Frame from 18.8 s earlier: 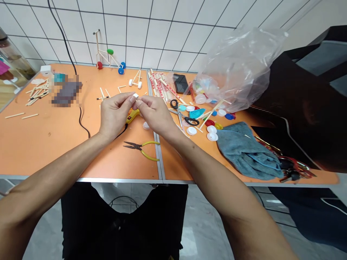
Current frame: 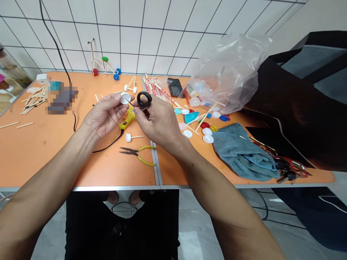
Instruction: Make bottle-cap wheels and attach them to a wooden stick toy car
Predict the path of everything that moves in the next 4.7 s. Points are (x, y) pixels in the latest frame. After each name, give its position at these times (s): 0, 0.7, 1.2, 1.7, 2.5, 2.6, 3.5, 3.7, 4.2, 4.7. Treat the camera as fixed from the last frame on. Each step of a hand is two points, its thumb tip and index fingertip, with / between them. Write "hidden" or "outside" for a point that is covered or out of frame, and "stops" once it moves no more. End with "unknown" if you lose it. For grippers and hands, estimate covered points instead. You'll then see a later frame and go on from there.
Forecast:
left hand: (123, 94)/(123, 95) (125, 94)/(122, 96) (125, 93)/(121, 95) (121, 95)/(119, 95) (130, 92)/(122, 100) (130, 90)/(122, 98) (119, 85)/(119, 94) (120, 85)/(119, 94) (119, 88)/(119, 95) (127, 87)/(122, 98)
right hand: (136, 106)/(133, 110) (136, 107)/(134, 110) (135, 107)/(133, 110) (135, 108)/(132, 110) (135, 109)/(130, 109) (135, 106)/(132, 111) (132, 104)/(131, 111) (132, 104)/(130, 109) (132, 104)/(130, 109) (132, 107)/(126, 107)

